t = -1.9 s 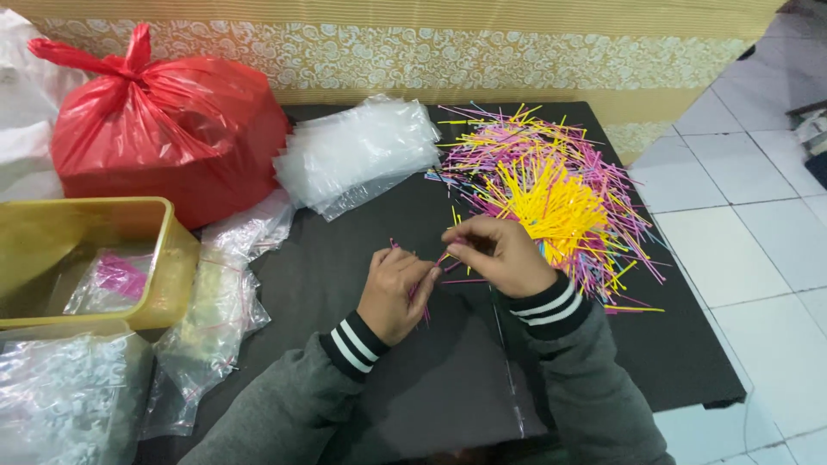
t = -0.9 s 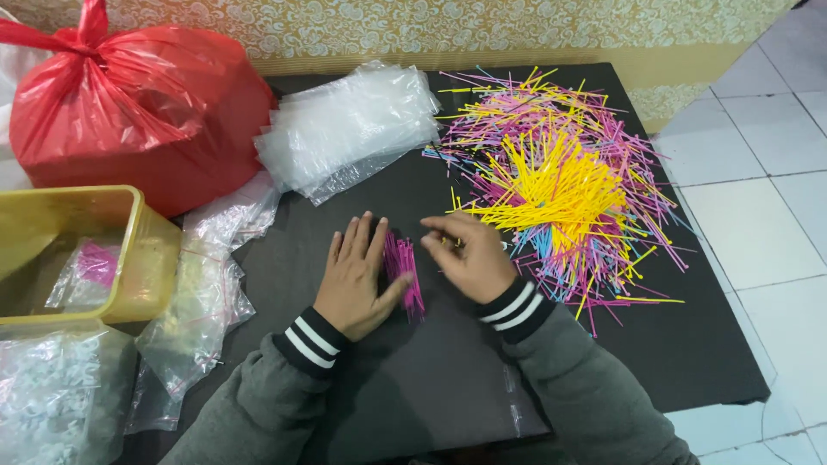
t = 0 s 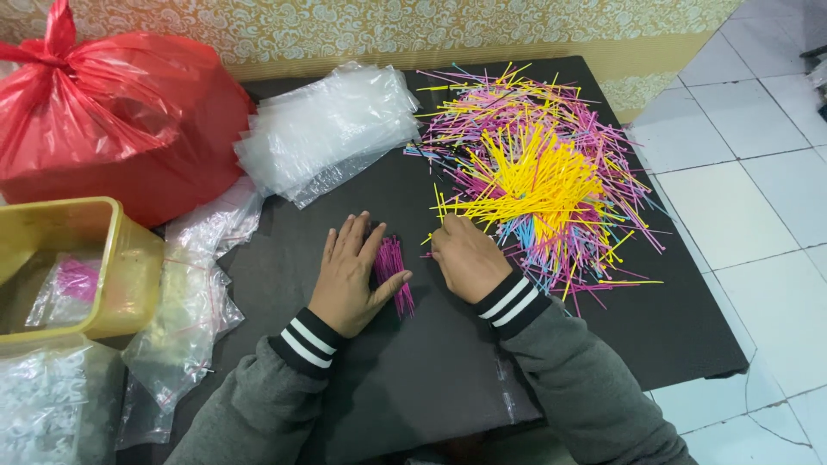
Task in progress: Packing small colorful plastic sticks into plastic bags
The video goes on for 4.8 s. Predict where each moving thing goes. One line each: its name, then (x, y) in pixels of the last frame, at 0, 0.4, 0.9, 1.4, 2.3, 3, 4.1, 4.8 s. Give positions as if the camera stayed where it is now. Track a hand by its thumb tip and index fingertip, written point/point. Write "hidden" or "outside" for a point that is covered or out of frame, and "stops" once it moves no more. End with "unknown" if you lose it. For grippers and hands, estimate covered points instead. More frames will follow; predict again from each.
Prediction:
single magenta stick: hidden hidden (450, 254) (477, 251) hidden hidden hidden hidden
left hand: (412, 274)/(384, 228) (381, 263)/(388, 221) (425, 290)/(385, 223) (412, 273)/(386, 227) (395, 260)/(382, 281) (399, 257)/(383, 270) (388, 256)/(384, 224) (392, 258)/(383, 228)
right hand: (434, 254)/(438, 254) (421, 234)/(420, 232) (475, 257)/(476, 243) (482, 245)/(482, 250) (481, 216)/(476, 199) (520, 245)/(514, 244) (419, 270)/(411, 262) (502, 258)/(499, 251)

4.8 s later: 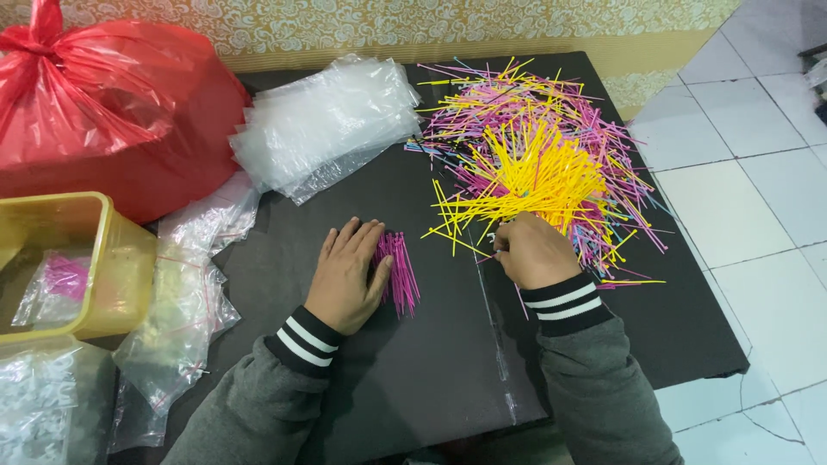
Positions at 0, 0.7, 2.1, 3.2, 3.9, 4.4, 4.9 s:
bundle of magenta sticks: (398, 270) (398, 270) (398, 270) (398, 270) (386, 267) (381, 277) (385, 281)
left hand: (391, 258)/(382, 228) (391, 263)/(382, 232) (387, 258)/(383, 225) (391, 343)/(339, 227) (415, 314)/(364, 228) (273, 231)/(225, 195) (230, 241)/(222, 243)
right hand: (503, 259)/(500, 251) (495, 271)/(496, 273) (411, 441)/(416, 379) (410, 278)/(410, 247) (386, 256)/(378, 229) (391, 266)/(385, 246) (397, 273)/(389, 260)

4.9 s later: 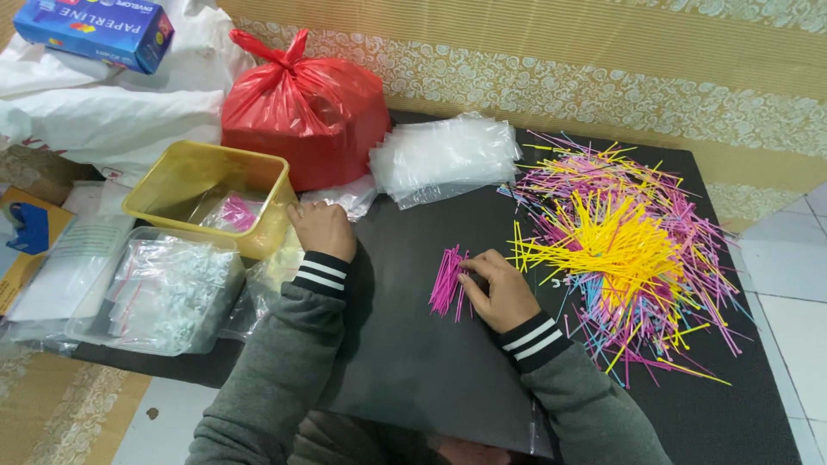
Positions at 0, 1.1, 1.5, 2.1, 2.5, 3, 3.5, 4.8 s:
small clear plastic bag: (323, 207) (463, 236) (455, 227) (459, 238) (454, 238) (444, 241) (454, 241) (405, 204)
left hand: (343, 219)/(336, 220) (454, 250)/(459, 257) (452, 241)/(452, 250) (459, 260)/(463, 251) (463, 270)/(460, 248) (459, 245)/(469, 243) (460, 282)/(473, 251) (411, 206)/(429, 200)
right hand: (462, 275)/(458, 264) (472, 250)/(468, 263) (460, 262)/(479, 231) (465, 252)/(469, 247) (455, 258)/(461, 253) (465, 263)/(473, 254) (463, 260)/(468, 262) (437, 272)/(476, 269)

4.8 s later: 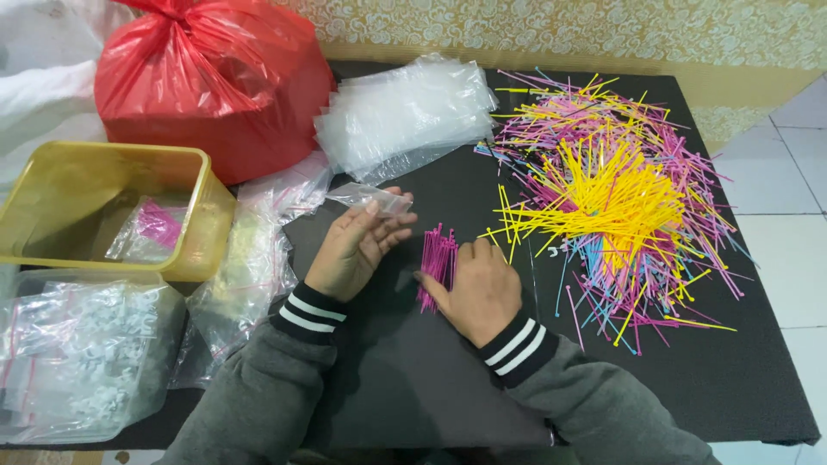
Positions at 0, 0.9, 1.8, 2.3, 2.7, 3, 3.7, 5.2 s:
small clear plastic bag: (370, 200) (381, 202) (239, 261) hidden hidden hidden hidden hidden
larger clear plastic bag: hidden hidden hidden hidden (371, 135) (375, 130) (408, 156) (418, 179)
left hand: (378, 205)/(398, 188) (380, 205)/(404, 194) (277, 277)/(219, 256) (361, 162)/(351, 134) (365, 139)/(363, 149) (362, 117)/(366, 147) (407, 169)/(411, 192) (415, 203)/(416, 210)
right hand: (421, 274)/(465, 261) (446, 256)/(445, 251) (454, 272)/(461, 251) (453, 281)/(461, 252) (450, 277)/(457, 250) (458, 258)/(460, 240) (437, 200)/(436, 171) (484, 278)/(483, 278)

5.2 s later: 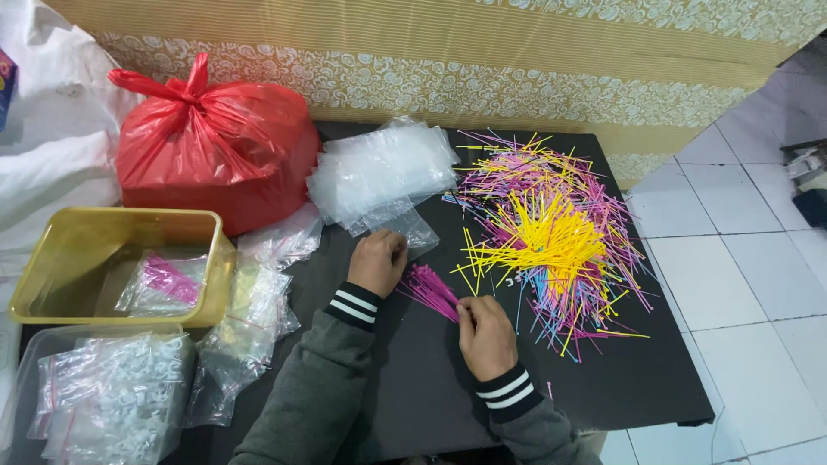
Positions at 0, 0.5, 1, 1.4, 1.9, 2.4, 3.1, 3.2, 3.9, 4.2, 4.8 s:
left hand: (402, 247)/(402, 253) (405, 256)/(405, 253) (402, 254)/(404, 252) (404, 253)/(405, 251) (407, 251)/(407, 249) (400, 242)/(400, 240) (410, 242)/(402, 247) (406, 238)/(400, 246) (420, 247)/(413, 252) (412, 237)/(413, 239) (406, 235)/(406, 244)
right hand: (461, 308)/(460, 307) (455, 289)/(458, 290) (456, 295)/(457, 296) (453, 290)/(453, 291) (448, 281)/(450, 284) (448, 290)/(450, 294) (451, 295)/(451, 298) (449, 297)/(449, 300) (429, 260)/(432, 259) (445, 285)/(449, 278) (457, 280)/(459, 278)

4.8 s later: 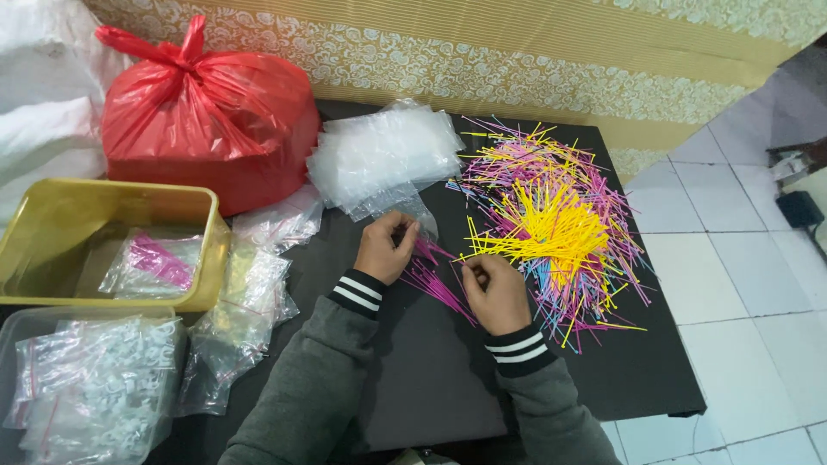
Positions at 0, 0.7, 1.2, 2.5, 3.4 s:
right hand: (465, 270)/(465, 269) (447, 252)/(448, 249) (441, 249)/(441, 242) (448, 266)/(454, 257) (433, 255)/(441, 264)

